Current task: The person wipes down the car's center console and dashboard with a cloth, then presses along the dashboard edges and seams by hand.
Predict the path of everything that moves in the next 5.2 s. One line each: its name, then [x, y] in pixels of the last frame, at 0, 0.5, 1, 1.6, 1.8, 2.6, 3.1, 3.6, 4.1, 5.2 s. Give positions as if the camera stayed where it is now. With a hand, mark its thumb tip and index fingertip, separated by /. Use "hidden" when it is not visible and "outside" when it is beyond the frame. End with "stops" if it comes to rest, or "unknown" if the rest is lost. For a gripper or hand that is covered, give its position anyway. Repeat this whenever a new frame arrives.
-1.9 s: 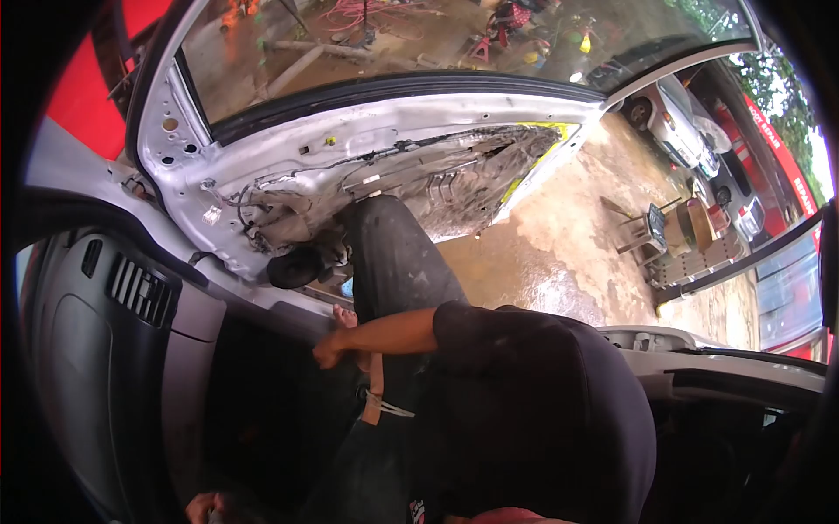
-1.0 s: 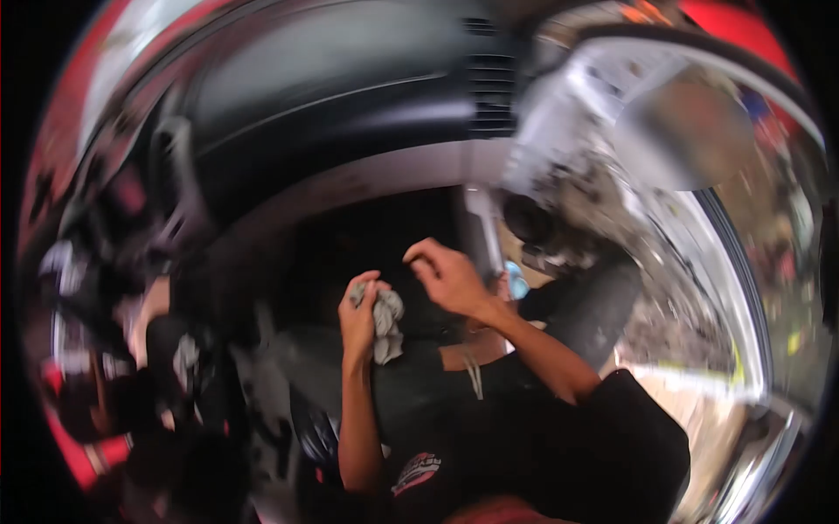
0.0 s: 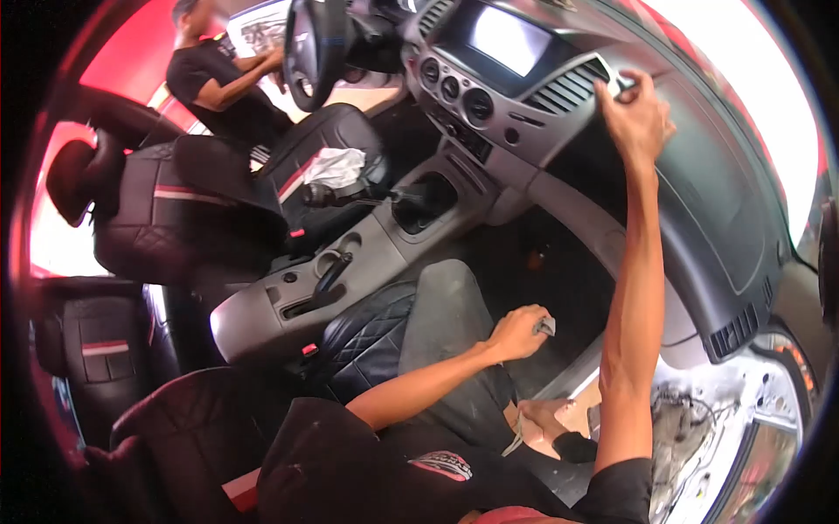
crumpled grey cloth: [545, 326] [549, 334] [548, 337] [582, 107] [596, 106] [601, 98] [621, 95] [619, 95] [657, 81] [656, 95]
left hand: [543, 332]/[548, 320] [542, 339]/[548, 326] [547, 340]/[545, 322] [583, 122]/[584, 111] [596, 110]/[595, 105] [598, 100]/[600, 97] [616, 88]/[616, 84] [615, 93]/[616, 89] [657, 80]/[653, 75] [647, 92]/[650, 87]
right hand: [595, 82]/[624, 74] [598, 85]/[632, 70] [593, 87]/[627, 68] [692, 123]/[693, 121] [685, 120]/[689, 119] [678, 118]/[688, 124] [676, 120]/[688, 124] [680, 122]/[689, 126] [681, 121]/[687, 119] [692, 135]/[693, 131]

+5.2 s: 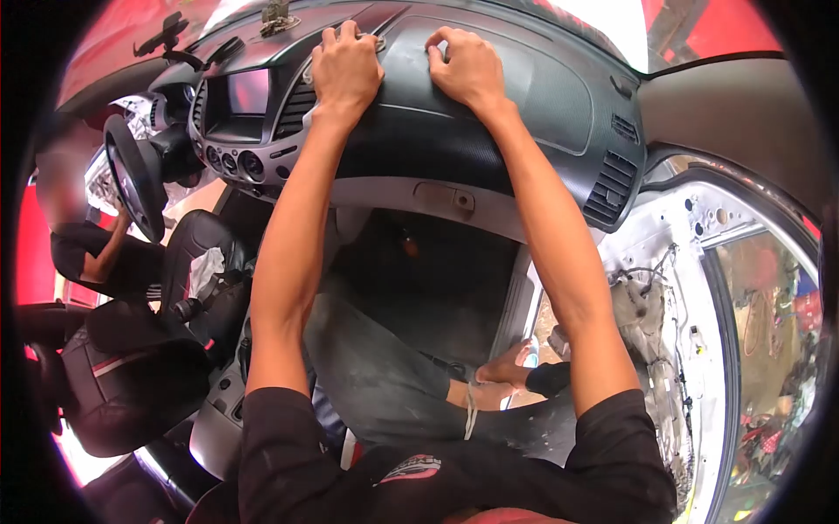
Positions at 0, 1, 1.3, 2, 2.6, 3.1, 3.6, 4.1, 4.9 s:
crumpled grey cloth: [378, 46] [441, 256] [441, 246] stops
left hand: [365, 51]/[369, 43] [435, 254]/[437, 251] [438, 245]/[440, 242] stops
right hand: [431, 52]/[434, 47] [352, 68]/[351, 63] [349, 67]/[348, 63] [356, 62]/[358, 59] [352, 62]/[348, 57] [353, 66]/[346, 63] [364, 62]/[350, 62] stops

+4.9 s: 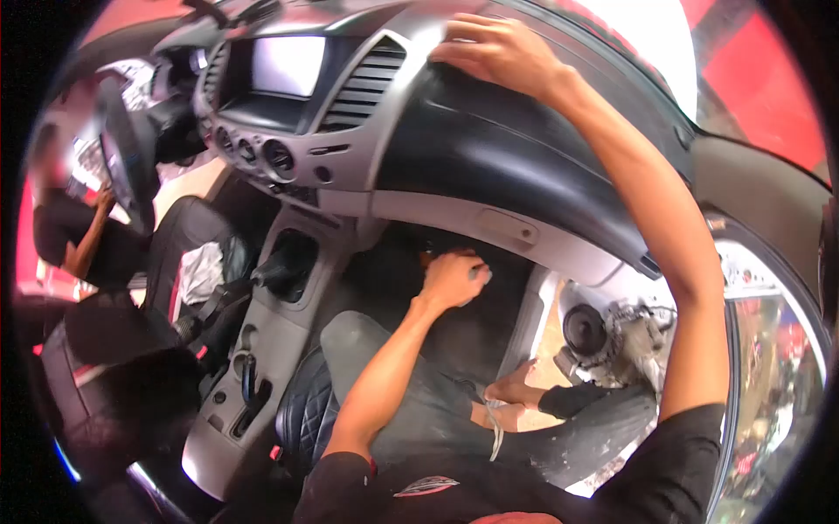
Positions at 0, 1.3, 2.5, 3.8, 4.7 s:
right hand: [451, 63]/[434, 55] [456, 56]/[447, 53] [439, 54]/[438, 50] [431, 74]/[434, 68] [416, 98]/[416, 93]

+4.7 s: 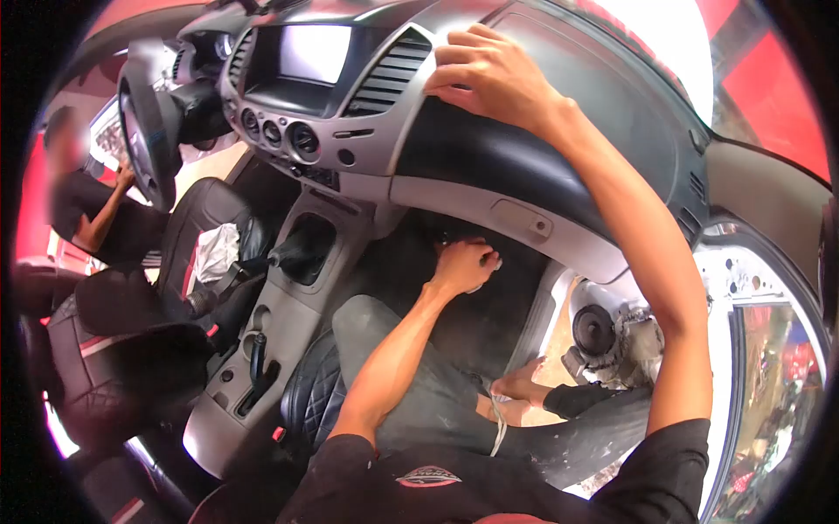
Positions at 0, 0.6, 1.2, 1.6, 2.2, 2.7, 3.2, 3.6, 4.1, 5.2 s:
right hand: [439, 88]/[439, 83] [444, 78]/[442, 73] [466, 52]/[456, 46] [485, 37]/[471, 30] [479, 34]/[469, 28] [490, 30]/[476, 23] [493, 30]/[481, 28] [483, 44]/[475, 41] [462, 56]/[464, 56] [462, 48]/[468, 44]

